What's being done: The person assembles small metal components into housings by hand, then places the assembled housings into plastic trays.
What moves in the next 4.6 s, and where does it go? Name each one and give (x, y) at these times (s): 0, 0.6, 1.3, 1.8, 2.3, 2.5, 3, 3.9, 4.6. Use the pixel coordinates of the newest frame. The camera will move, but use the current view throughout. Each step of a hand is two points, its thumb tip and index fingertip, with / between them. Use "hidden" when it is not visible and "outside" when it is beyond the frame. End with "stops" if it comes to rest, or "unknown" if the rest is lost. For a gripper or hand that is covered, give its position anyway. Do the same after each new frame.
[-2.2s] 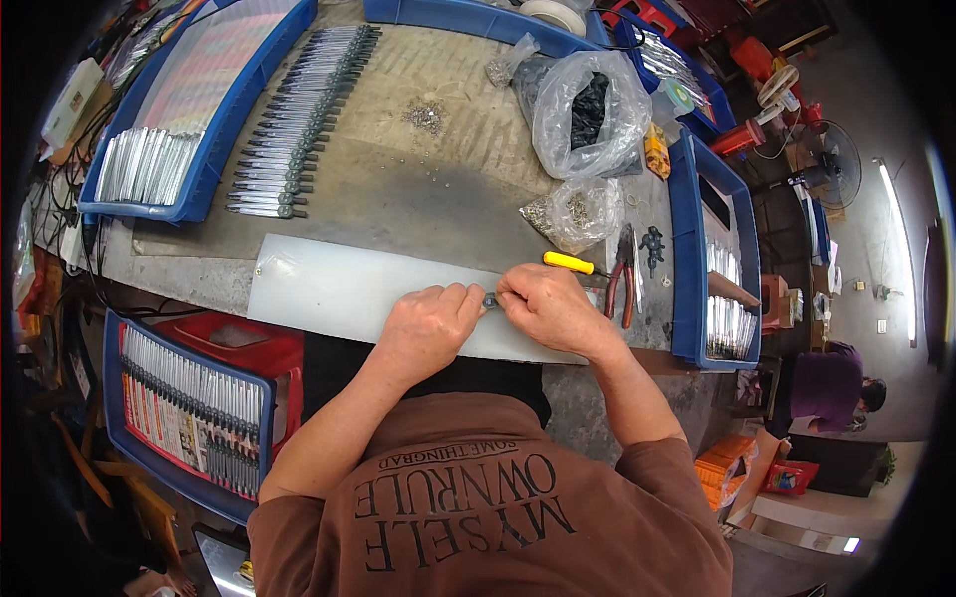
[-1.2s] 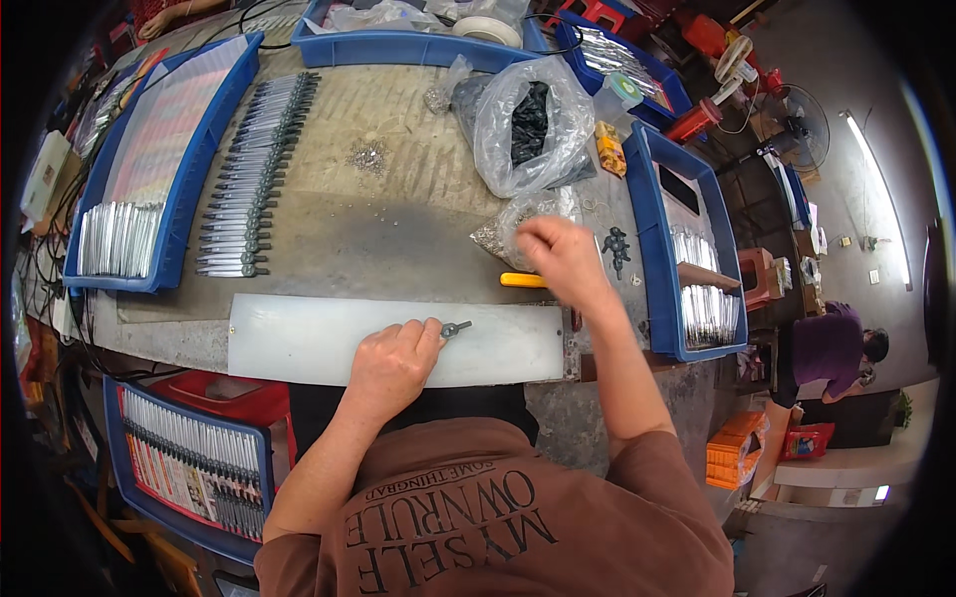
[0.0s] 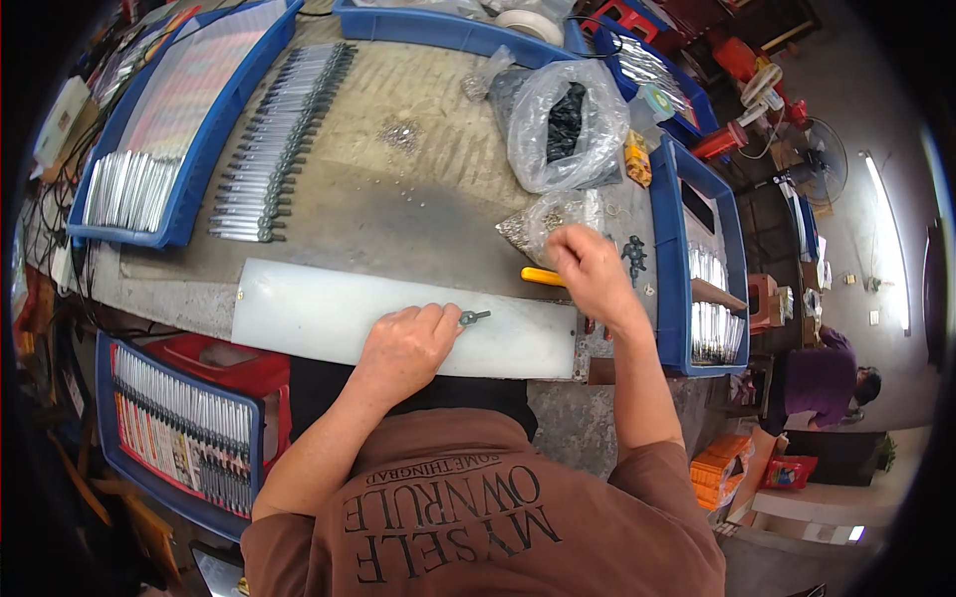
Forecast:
metal compass with dark plastic head: (468, 318) (467, 319) (469, 318) (469, 318) (462, 323) (463, 320) (461, 336) (283, 142) (309, 112)
left hand: (454, 329)/(445, 320) (457, 330)/(449, 319) (456, 332)/(450, 314) (455, 329)/(449, 314) (458, 331)/(443, 324) (457, 333)/(444, 325) (454, 344)/(445, 334) (282, 147)/(281, 133) (303, 123)/(305, 108)
right hand: (554, 250)/(554, 247) (485, 319)/(489, 315) (486, 323)/(488, 318) (483, 323)/(490, 315) (470, 319)/(471, 312) (472, 314)/(472, 312) (471, 326)/(470, 322) (480, 333)/(477, 324) (485, 340)/(482, 332)

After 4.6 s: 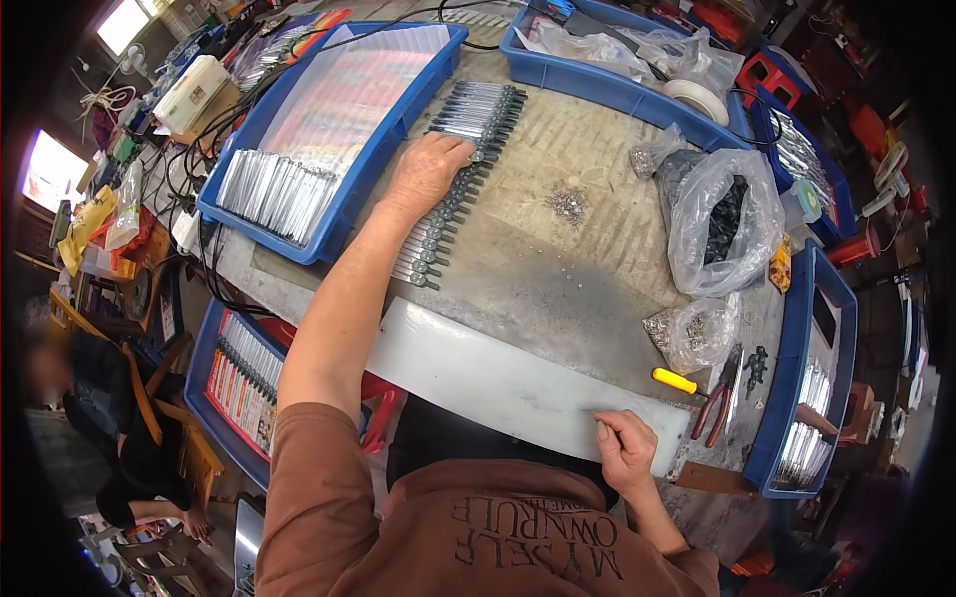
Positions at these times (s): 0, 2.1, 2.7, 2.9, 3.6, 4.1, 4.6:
silver metal compass leg: hidden hidden (424, 288) (516, 365) (558, 407) (540, 391) (535, 390)
left hand: (466, 163)/(469, 149) (315, 194)/(309, 193) (434, 279)/(440, 261) (526, 356)/(529, 342) (564, 407)/(562, 391) (550, 384)/(552, 364) (541, 385)/(545, 367)
right hand: (601, 424)/(600, 416) (602, 415)/(602, 410) (599, 410)/(598, 403) (582, 418)/(579, 408) (692, 422)/(693, 409) (772, 438)/(775, 436) (766, 435)/(767, 436)

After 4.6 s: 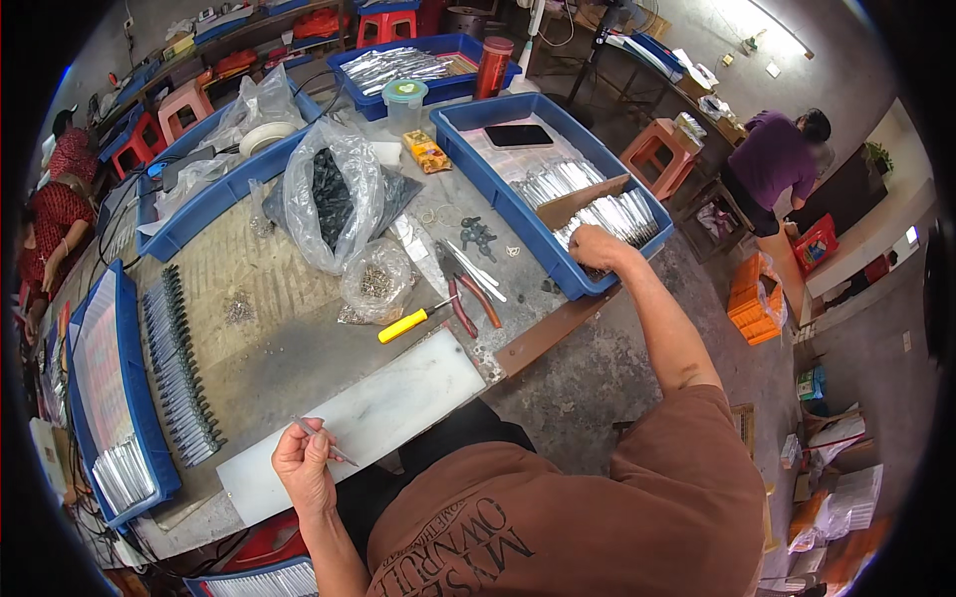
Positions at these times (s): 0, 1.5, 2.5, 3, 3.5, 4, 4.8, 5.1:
silver metal compass leg: (324, 440) (388, 415) (362, 419) (366, 419) (378, 435) (382, 419) (354, 396) (359, 396)
silver metal compass leg: hidden (430, 374) (372, 413) (375, 413) (378, 422) (387, 419) (360, 400) (364, 400)
left hand: (320, 434)/(315, 421) (382, 405)/(389, 399) (359, 415)/(366, 407) (363, 415)/(370, 408) (377, 429)/(379, 434) (391, 429)/(388, 421) (360, 405)/(346, 404) (365, 406)/(351, 408)
right hand: (571, 254)/(578, 251) (427, 376)/(431, 375) (380, 425)/(386, 426) (381, 427)/(386, 427) (382, 418)/(390, 410) (382, 415)/(392, 411) (340, 240)/(348, 237) (352, 210)/(346, 211)

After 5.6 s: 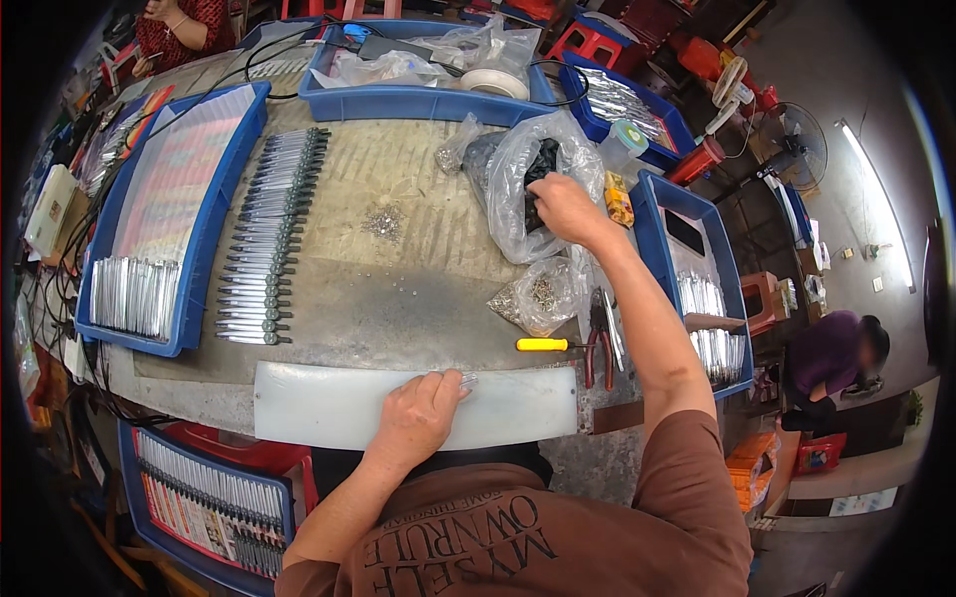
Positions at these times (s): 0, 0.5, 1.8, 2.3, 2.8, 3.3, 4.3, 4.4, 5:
silver metal compass leg: (465, 379) (462, 386) (473, 413) (472, 417) hidden hidden hidden hidden hidden
silver metal compass leg: (468, 385) (465, 392) (475, 417) (474, 421) hidden hidden hidden hidden hidden
dark plastic compass head housing: hidden (533, 313) (498, 402) (488, 413) (482, 416) (483, 417) (479, 394) stops
left hand: (461, 391)/(454, 381) (460, 396)/(451, 387) (470, 422)/(460, 413) (473, 424)/(464, 414) (473, 427)/(463, 414) (473, 429)/(468, 408) (464, 405)/(461, 395) stops
right hand: (542, 205)/(536, 199) (530, 317)/(522, 304) (507, 385)/(507, 392) (499, 394)/(497, 404) (491, 418)/(486, 399) (490, 423)/(484, 406) (518, 390)/(515, 367) (525, 381)/(523, 359) (546, 291)/(545, 289)

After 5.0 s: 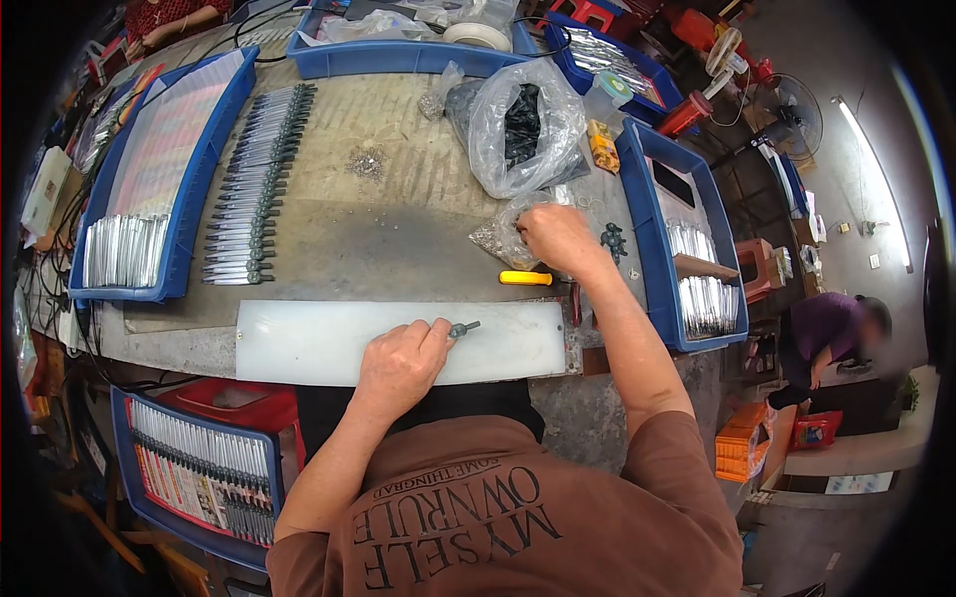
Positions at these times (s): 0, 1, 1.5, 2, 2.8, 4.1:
right hand: (531, 230)/(530, 229) (529, 225)/(531, 223) (528, 224)/(531, 220) (532, 222)/(532, 220) (536, 223)/(533, 221) (518, 322)/(524, 322)

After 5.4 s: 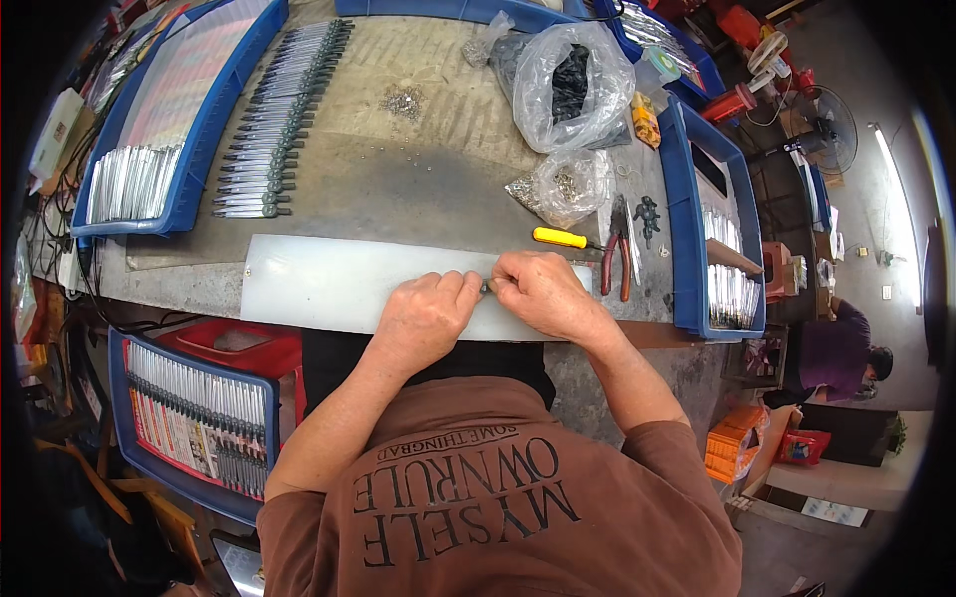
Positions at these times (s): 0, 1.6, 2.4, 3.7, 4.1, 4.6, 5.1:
dark plastic compass head housing: (485, 287) (487, 286) (488, 285) (488, 290) (486, 290) (399, 203) (301, 105)
left hand: (471, 297)/(466, 283) (470, 297)/(464, 287) (474, 299)/(470, 280) (476, 299)/(469, 285) (477, 299)/(467, 293) (389, 217)/(379, 203) (294, 118)/(290, 109)
right hand: (498, 282)/(503, 276) (570, 198)/(572, 200) (504, 288)/(510, 286) (489, 283)/(497, 278) (493, 284)/(497, 282) (496, 280)/(498, 260) (497, 289)/(496, 270)

